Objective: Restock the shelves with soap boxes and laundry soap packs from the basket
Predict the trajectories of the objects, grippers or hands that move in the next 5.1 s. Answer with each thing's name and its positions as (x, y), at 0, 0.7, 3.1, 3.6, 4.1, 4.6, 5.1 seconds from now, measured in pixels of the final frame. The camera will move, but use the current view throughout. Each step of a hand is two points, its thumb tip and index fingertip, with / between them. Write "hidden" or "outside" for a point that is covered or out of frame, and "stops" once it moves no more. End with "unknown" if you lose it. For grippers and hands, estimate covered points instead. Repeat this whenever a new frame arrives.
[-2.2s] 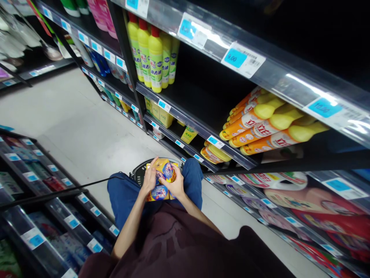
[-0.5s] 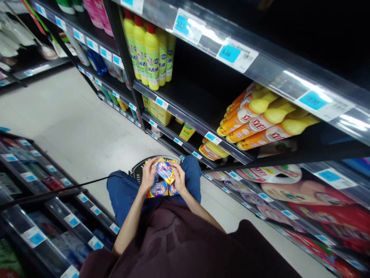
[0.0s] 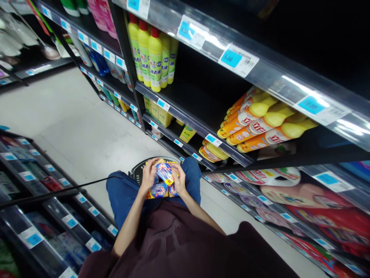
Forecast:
yellow and blue OMO soap pack: (165, 172) (166, 169) outside outside outside hidden hidden
yellow and blue OMO soap pack: (172, 191) (172, 191) (172, 191) (172, 191) (172, 191) (172, 191) (173, 178)
right hand: (172, 171)/(171, 165) (164, 177)/(173, 164) (243, 7)/outside unknown

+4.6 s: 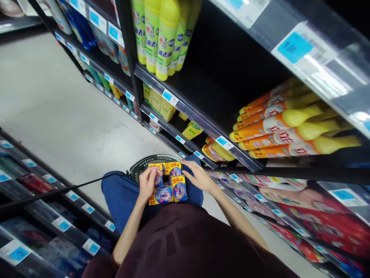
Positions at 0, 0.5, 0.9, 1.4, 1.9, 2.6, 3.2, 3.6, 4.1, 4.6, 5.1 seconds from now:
yellow and blue OMO soap pack: (179, 188) (177, 179) (178, 177) (177, 177) (179, 179) (180, 193) (169, 184) (171, 184) (171, 184) (172, 182) (173, 181)
left hand: (155, 168)/(160, 169) (168, 182)/(165, 168) (170, 183)/(167, 169) (170, 183)/(169, 173) (170, 184)/(169, 174) (176, 197)/(175, 173) (169, 194)/(161, 173) (170, 194)/(163, 172) (169, 194)/(162, 169) (166, 192)/(161, 167) (164, 192)/(161, 170)
right hand: (184, 171)/(180, 163) (174, 182)/(180, 168) (174, 181)/(181, 168) (173, 182)/(181, 169) (177, 182)/(184, 168) (180, 192)/(182, 167) (175, 191)/(175, 175) (175, 191)/(176, 175) (174, 193)/(177, 176) (173, 195)/(179, 174) (177, 189)/(180, 172)

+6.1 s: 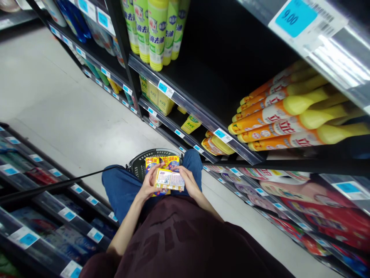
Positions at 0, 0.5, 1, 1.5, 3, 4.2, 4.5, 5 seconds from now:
yellow and blue OMO soap pack: (169, 180) (170, 179) (169, 177) (169, 176) (171, 173) (164, 180) (161, 175) (159, 176)
left hand: (162, 190)/(160, 165) (162, 189)/(159, 165) (163, 187)/(160, 163) (162, 186)/(158, 163) (164, 184)/(159, 160) (150, 174)/(165, 168) (149, 169)/(161, 166) (146, 168)/(161, 162)
right hand: (179, 169)/(172, 170) (179, 169)/(171, 170) (178, 167)/(171, 168) (180, 168)/(172, 168) (177, 170)/(175, 168) (163, 188)/(163, 170) (162, 184)/(161, 164) (165, 185)/(165, 167)

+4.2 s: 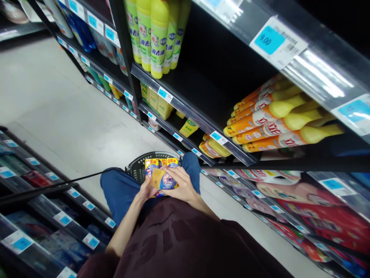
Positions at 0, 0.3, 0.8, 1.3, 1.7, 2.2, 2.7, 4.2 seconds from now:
yellow and blue OMO soap pack: (164, 180) (160, 175) (158, 176) (158, 176) (159, 176) (159, 176) (159, 176) (168, 172)
right hand: (163, 187)/(163, 169) (161, 184)/(161, 164) (165, 185)/(165, 167) (164, 184)/(165, 166) (165, 184)/(165, 166) (165, 185)/(165, 167) (164, 186)/(165, 167) (178, 167)/(174, 164)

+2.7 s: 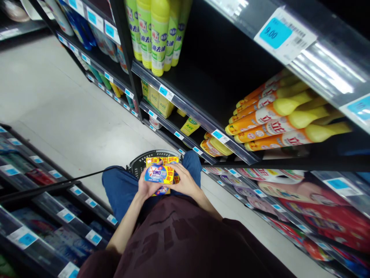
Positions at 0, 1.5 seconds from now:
yellow and blue OMO soap pack: (160, 175) (168, 171)
left hand: (147, 167)/(161, 162) (155, 170)/(169, 166)
right hand: (165, 184)/(165, 166) (178, 166)/(175, 163)

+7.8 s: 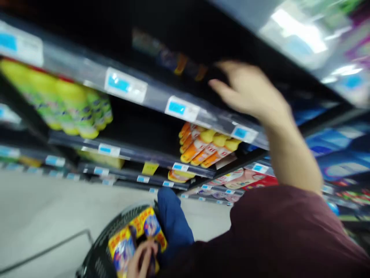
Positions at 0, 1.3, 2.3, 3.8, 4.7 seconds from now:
yellow and blue OMO soap pack: (123, 252) (127, 256) (137, 241) stops
right hand: (205, 86)/(207, 72) (128, 240)/(115, 256) (144, 250)/(138, 229) (144, 247)/(140, 225) (144, 250)/(138, 228)

